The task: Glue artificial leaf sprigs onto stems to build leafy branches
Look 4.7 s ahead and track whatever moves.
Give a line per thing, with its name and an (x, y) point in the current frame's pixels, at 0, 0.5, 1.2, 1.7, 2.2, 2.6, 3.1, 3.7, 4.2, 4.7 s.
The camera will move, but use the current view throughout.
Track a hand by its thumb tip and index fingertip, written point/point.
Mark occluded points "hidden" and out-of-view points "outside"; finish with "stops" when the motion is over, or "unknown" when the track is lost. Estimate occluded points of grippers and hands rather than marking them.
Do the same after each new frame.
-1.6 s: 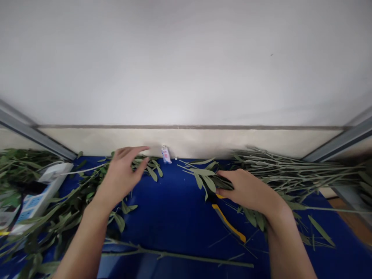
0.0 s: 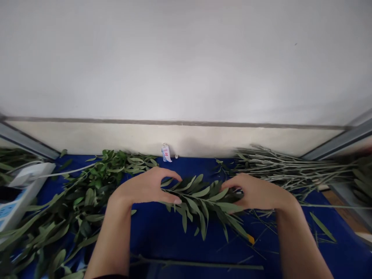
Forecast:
bunch of olive leaf sprigs: (203, 202) (209, 207) (208, 214) (201, 213) stops
single olive leaf sprig: hidden hidden (190, 191) (161, 157) (129, 159) (130, 159) (160, 151) (198, 165) stops
small white glue tube: (166, 153) (166, 153) (166, 153) (166, 153) (166, 153) (162, 165) (217, 152) (242, 161) (238, 164) (235, 166)
left hand: (180, 200)/(182, 180) (187, 211)/(194, 201) (183, 192)/(179, 195) (158, 165)/(159, 167) (132, 166)/(119, 171) (135, 165)/(138, 156) (166, 156)/(170, 161) (194, 166)/(201, 163) (194, 168)/(202, 166) (195, 169)/(201, 168)
right hand: (228, 211)/(221, 208) (237, 166)/(235, 166) (234, 197)/(229, 201) (221, 179)/(220, 184) (162, 158)/(173, 161) (162, 160)/(168, 167) (216, 146)/(215, 151) (235, 163)/(238, 173) (228, 166)/(234, 176) (226, 167)/(232, 176)

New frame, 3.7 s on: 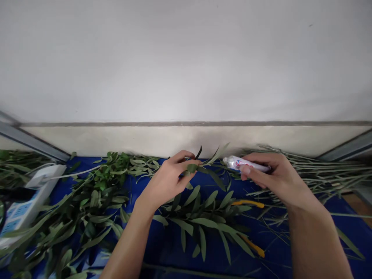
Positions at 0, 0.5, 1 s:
small white glue tube: (245, 164) (241, 169) (238, 170)
right hand: (238, 167)/(242, 177) (230, 170)/(237, 180) (228, 171)/(235, 180)

